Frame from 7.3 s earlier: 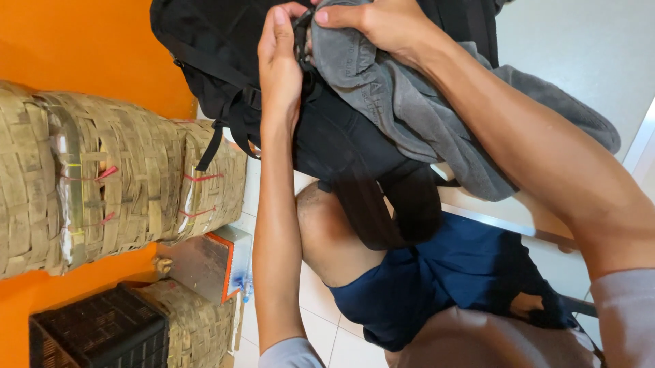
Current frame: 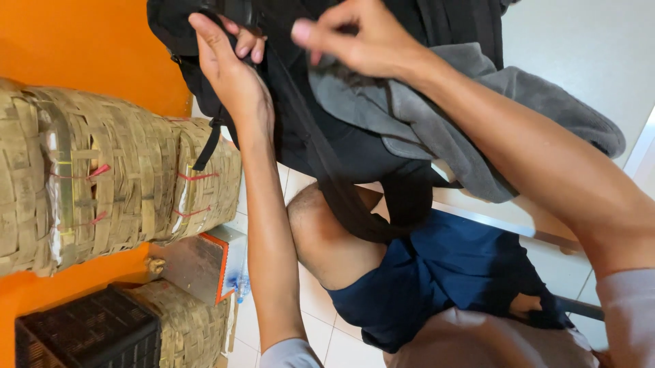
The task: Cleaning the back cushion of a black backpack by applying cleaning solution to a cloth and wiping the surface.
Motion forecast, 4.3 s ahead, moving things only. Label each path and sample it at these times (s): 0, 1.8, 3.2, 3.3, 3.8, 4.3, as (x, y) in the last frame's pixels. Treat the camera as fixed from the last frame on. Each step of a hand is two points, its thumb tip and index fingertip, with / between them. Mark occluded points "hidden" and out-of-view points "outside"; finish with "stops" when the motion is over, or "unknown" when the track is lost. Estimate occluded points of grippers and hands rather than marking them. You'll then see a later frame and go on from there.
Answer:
black backpack: (322, 66) (329, 53) (341, 42) (340, 46) (340, 52) (349, 52)
gray cleaning cloth: (466, 133) (457, 139) (456, 94) (458, 94) (471, 95) (474, 96)
left hand: (192, 24)/(230, 31) (322, 80)/(312, 52) (347, 99)/(332, 89) (344, 99)/(331, 87) (317, 82)/(320, 64) (315, 89)/(310, 111)
right hand: (294, 32)/(316, 64) outside (306, 56)/(293, 61) (308, 66)/(292, 66) (316, 39)/(307, 39) (293, 88)/(294, 77)

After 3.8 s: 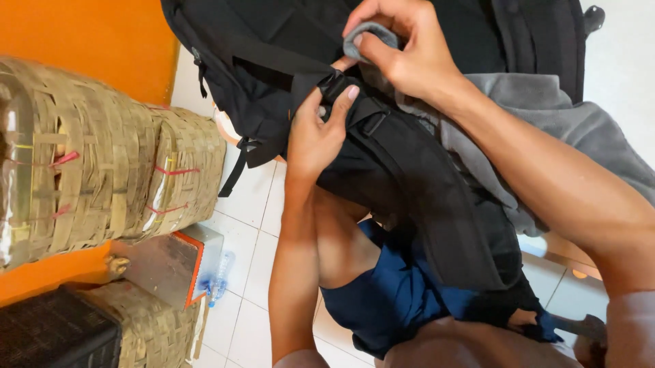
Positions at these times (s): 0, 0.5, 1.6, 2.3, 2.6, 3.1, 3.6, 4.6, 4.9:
gray cleaning cloth: (517, 114) (523, 116) (521, 112) (526, 111) (522, 113) (525, 113) (525, 113) (507, 101) (510, 100)
left hand: (351, 85)/(353, 67) (341, 92)/(333, 114) (330, 90)/(329, 71) (340, 88)/(324, 67) (347, 88)/(321, 65) (338, 85)/(324, 67) (348, 86)/(322, 68) unknown
right hand: (355, 39)/(349, 39) (326, 90)/(330, 77) (349, 87)/(337, 85) (340, 66)/(351, 58) (342, 84)/(348, 70) (346, 87)/(350, 69) (340, 66)/(347, 56) (345, 53)/(355, 44) (352, 54)/(357, 43)

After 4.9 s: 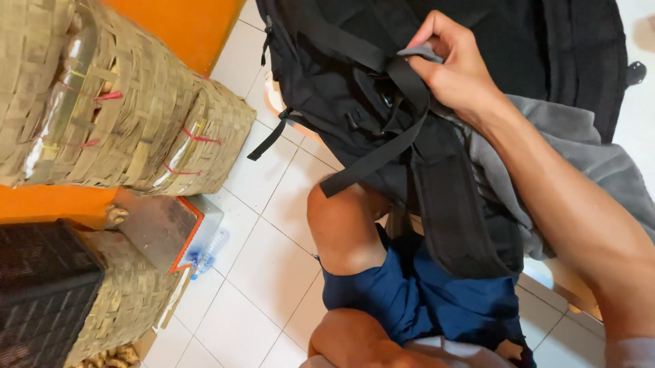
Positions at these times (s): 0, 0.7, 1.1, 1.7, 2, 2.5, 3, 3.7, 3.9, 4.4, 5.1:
gray cleaning cloth: (542, 131) (545, 133) (548, 135) (549, 135) (547, 142) (544, 137) (543, 137) (545, 137) (545, 138) (552, 140) (552, 142)
right hand: (409, 59)/(417, 50) (398, 70)/(407, 61) (397, 71)/(413, 59) (392, 63)/(407, 55) (381, 65)/(387, 55) (396, 62)/(412, 55) (391, 81)/(398, 73) (392, 82)/(392, 73) (416, 40)/(431, 34) (383, 65)/(401, 55) (377, 78)/(401, 74)

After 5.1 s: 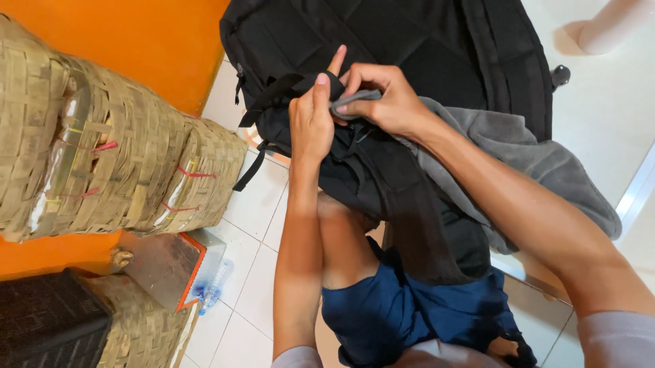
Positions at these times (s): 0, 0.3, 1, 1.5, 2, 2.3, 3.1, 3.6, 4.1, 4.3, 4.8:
black backpack: (391, 90) (389, 91) (390, 90) (390, 92) (385, 90) (381, 93) (369, 98) (362, 104) (372, 94) (378, 91) (382, 91)
gray cleaning cloth: (493, 147) (497, 146) (495, 144) (495, 142) (488, 143) (484, 149) (459, 165) (482, 150) (453, 173) stops
left hand: (318, 77)/(343, 50) (321, 78)/(342, 52) (352, 114)/(347, 44) (327, 82)/(342, 77) (304, 83)/(320, 90) (294, 87)/(306, 94) (299, 86)/(317, 90) (316, 82)/(342, 68) (309, 77)/(347, 42) (321, 72)/(345, 33) (358, 71)/(358, 56)
right hand: (334, 109)/(353, 103) (346, 100)/(360, 91) (349, 79)/(371, 75) (391, 30)/(404, 35) (359, 86)/(351, 59) (379, 57)/(392, 68) (393, 79)/(397, 81) (349, 110)/(344, 89) (367, 89)/(362, 73) (358, 95)/(364, 80) (378, 86)/(387, 66)

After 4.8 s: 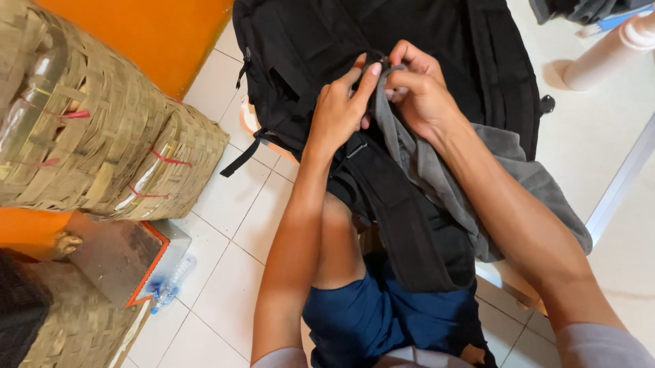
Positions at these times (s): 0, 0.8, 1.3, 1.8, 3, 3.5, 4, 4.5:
gray cleaning cloth: (445, 179) (459, 172) (454, 178) (452, 174) (452, 177) (460, 170) (474, 170) (479, 173)
left hand: (375, 67)/(371, 57) (357, 94)/(367, 97) (370, 89)/(363, 99) (366, 93)/(374, 49) (355, 72)/(373, 56) (378, 76)/(375, 80) (396, 82)/(394, 70) (376, 67)/(374, 63)
right hand: (387, 87)/(400, 69) (435, 45)/(462, 15) (387, 69)/(414, 10) (372, 79)/(376, 66) (384, 56)/(392, 41) (435, 25)/(442, 12) (425, 53)/(419, 31) (586, 50)/outside

